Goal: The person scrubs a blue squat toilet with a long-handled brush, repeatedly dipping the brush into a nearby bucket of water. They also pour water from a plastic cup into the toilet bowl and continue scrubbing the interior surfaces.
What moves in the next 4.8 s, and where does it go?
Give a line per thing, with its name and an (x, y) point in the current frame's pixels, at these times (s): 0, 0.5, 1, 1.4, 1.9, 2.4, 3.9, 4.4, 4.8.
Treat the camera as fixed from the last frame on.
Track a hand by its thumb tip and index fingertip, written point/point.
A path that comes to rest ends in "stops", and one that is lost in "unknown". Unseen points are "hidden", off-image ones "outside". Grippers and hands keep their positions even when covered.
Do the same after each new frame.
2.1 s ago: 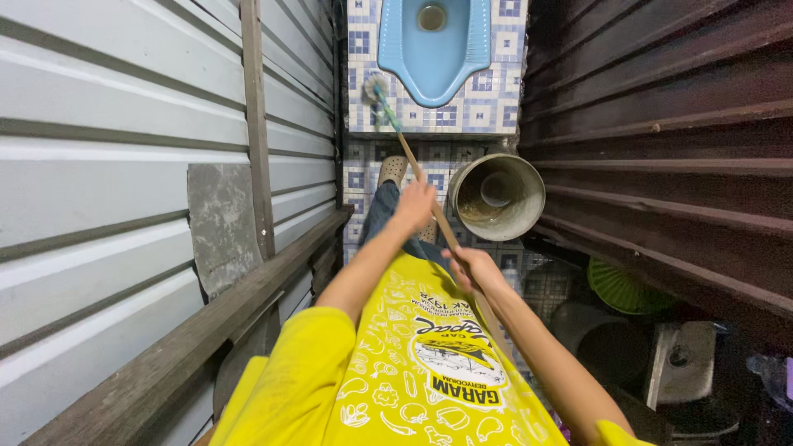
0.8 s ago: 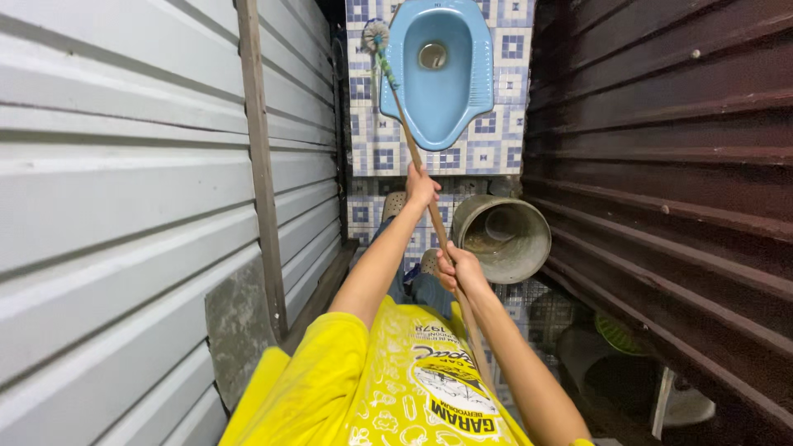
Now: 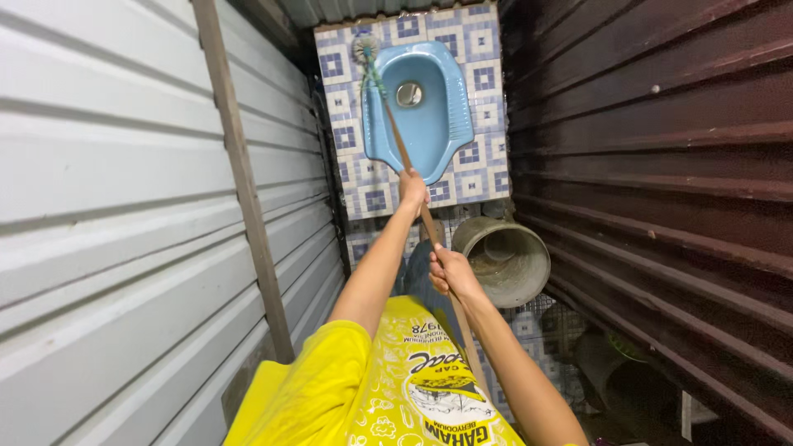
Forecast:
long-handled scrub brush: (419, 202) (521, 217) (470, 196) (423, 197) (528, 197) (426, 197) (415, 201) (396, 212) (404, 265)
left hand: (411, 165)/(416, 171) (522, 187)/(517, 194) (467, 163)/(463, 165) (409, 164)/(411, 169) (526, 160)/(516, 163) (412, 167)/(414, 171) (406, 173)/(405, 180) (392, 178)/(381, 180) (406, 241)/(393, 216)
right hand: (438, 244)/(435, 261) (530, 264)/(521, 277) (489, 236)/(484, 253) (449, 231)/(448, 248) (545, 234)/(535, 249) (453, 234)/(452, 250) (443, 244)/(446, 261) (421, 257)/(424, 274) (430, 320)/(431, 338)

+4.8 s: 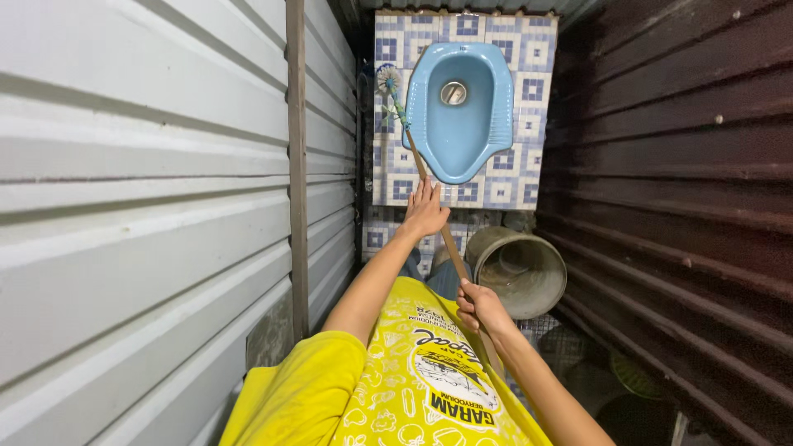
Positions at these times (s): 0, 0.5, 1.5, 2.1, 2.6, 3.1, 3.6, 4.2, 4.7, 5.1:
long-handled scrub brush: (442, 225) (455, 282) (549, 404) (495, 385) (498, 381) (475, 344) (468, 312) (463, 293) (466, 275) (463, 275)
left hand: (445, 207)/(436, 181) (456, 256)/(447, 232) (549, 368)/(547, 342) (489, 340)/(489, 322) (496, 358)/(494, 335) (476, 320)/(470, 294) (470, 285)/(461, 254) (464, 266)/(464, 239) (468, 255)/(470, 232) (470, 260)/(474, 239)
right hand: (464, 279)/(463, 295) (477, 343)/(467, 352) outside (506, 426)/(515, 445) (508, 411)/(508, 423) (484, 368)/(486, 384) (478, 336)/(479, 351) (472, 309)/(471, 322) (472, 298)/(470, 312) (471, 306)/(470, 321)

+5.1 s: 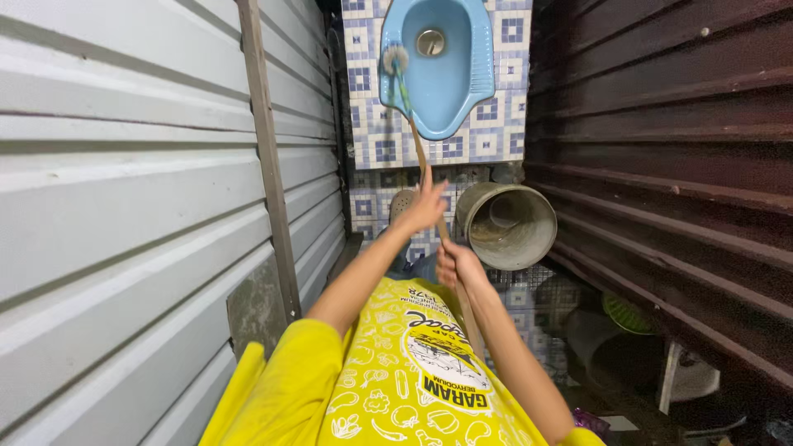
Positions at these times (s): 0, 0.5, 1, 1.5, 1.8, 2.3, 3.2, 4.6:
long-handled scrub brush: (437, 213) (432, 176) (449, 190) (490, 141) (504, 143) (465, 173) (466, 196) (455, 165)
left hand: (445, 201)/(448, 180) (434, 156)/(435, 139) (451, 176)/(453, 158) (493, 125)/(496, 110) (507, 131)/(510, 115) (468, 166)/(467, 148) (468, 181)/(463, 161) (456, 146)/(452, 126)
right hand: (445, 239)/(444, 254) (439, 191)/(438, 203) (459, 209)/(458, 222) (498, 153)/(497, 165) (513, 157)/(509, 168) (479, 198)/(479, 211) (474, 214)/(476, 227) (464, 177)/(468, 193)

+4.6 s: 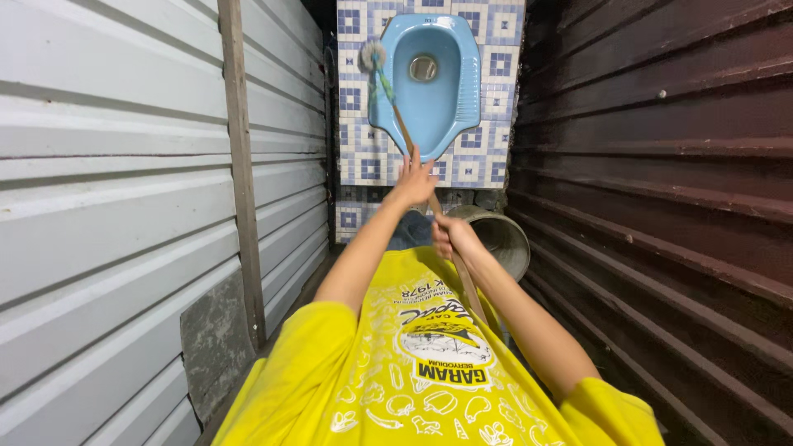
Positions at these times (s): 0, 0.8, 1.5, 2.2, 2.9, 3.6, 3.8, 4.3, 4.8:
long-handled scrub brush: (431, 198) (444, 179) (498, 221) (492, 207) (484, 199) (450, 231) (446, 218) (466, 255) (463, 246)
left hand: (434, 177)/(431, 157) (446, 153)/(437, 129) (502, 210)/(499, 184) (497, 193)/(493, 168) (489, 196)/(486, 171) (454, 220)/(444, 196) (449, 203)/(439, 180) (470, 237)/(457, 216) (469, 230)/(455, 206)
right hand: (438, 213)/(441, 229) (449, 192)/(449, 206) (506, 245)/(502, 259) (493, 226)/(493, 241) (486, 230)/(483, 244) (463, 261)/(465, 276) (455, 244)/(456, 258) (472, 271)/(473, 285) (471, 266)/(473, 281)

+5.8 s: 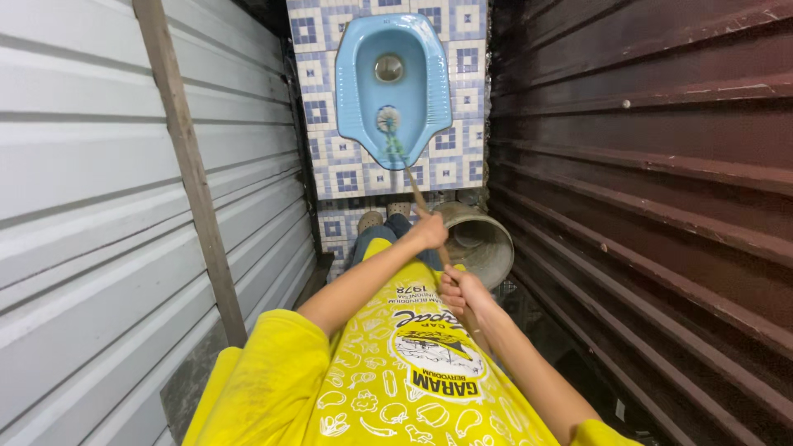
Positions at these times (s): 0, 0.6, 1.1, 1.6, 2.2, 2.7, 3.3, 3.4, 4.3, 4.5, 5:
long-handled scrub brush: (440, 248) (459, 218) (425, 210) (406, 213) (400, 240) (395, 214) (396, 233) (398, 234) (402, 200) (402, 184) (438, 184)
left hand: (440, 236)/(437, 236) (466, 209)/(463, 195) (428, 192)/(423, 169) (411, 189)/(407, 169) (399, 212)/(393, 190) (377, 199)/(391, 182) (383, 210)/(390, 197) (383, 212)/(392, 198) (379, 170)/(389, 153) (380, 151)/(386, 138) (413, 142)/(426, 124)
right hand: (446, 266)/(449, 281) (469, 244)/(468, 258) (434, 234)/(435, 251) (436, 226)/(418, 254) (419, 277)/(429, 294) (408, 255)/(411, 268) (401, 287)/(395, 267) (392, 290)/(396, 283) (397, 232)/(406, 234) (396, 208)/(403, 209) (429, 202)/(438, 207)

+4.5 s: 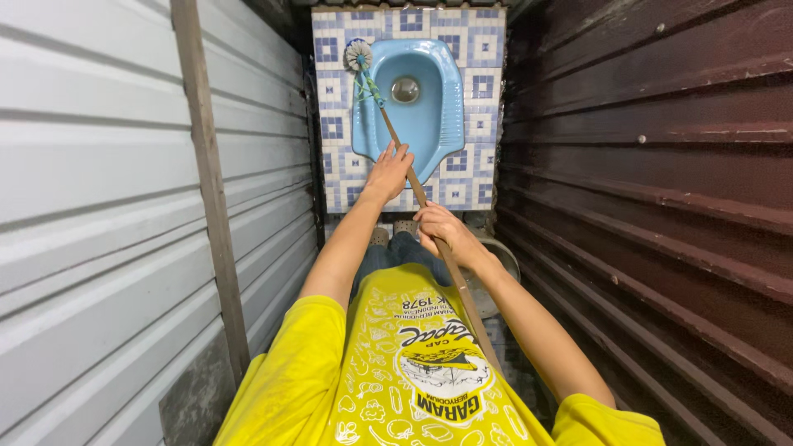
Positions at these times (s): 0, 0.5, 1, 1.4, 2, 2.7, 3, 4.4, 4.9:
long-handled scrub brush: (425, 208) (461, 210) (484, 257) (489, 246) (473, 245) (449, 344) (434, 380) (413, 390) (412, 346)
left hand: (401, 172)/(408, 160) (435, 165)/(449, 148) (466, 235)/(480, 219) (473, 205)/(486, 192) (459, 197)/(471, 187) (437, 313)/(452, 301) (423, 347)/(433, 336) (391, 335)/(394, 322) (395, 294)/(401, 283)
right hand: (422, 235)/(429, 237) (455, 232)/(465, 236) (483, 307)/(489, 312) (481, 276)/(491, 284) (467, 275)/(474, 283) (442, 400)/(445, 405) outside (412, 443)/(416, 443) (403, 396)/(407, 399)

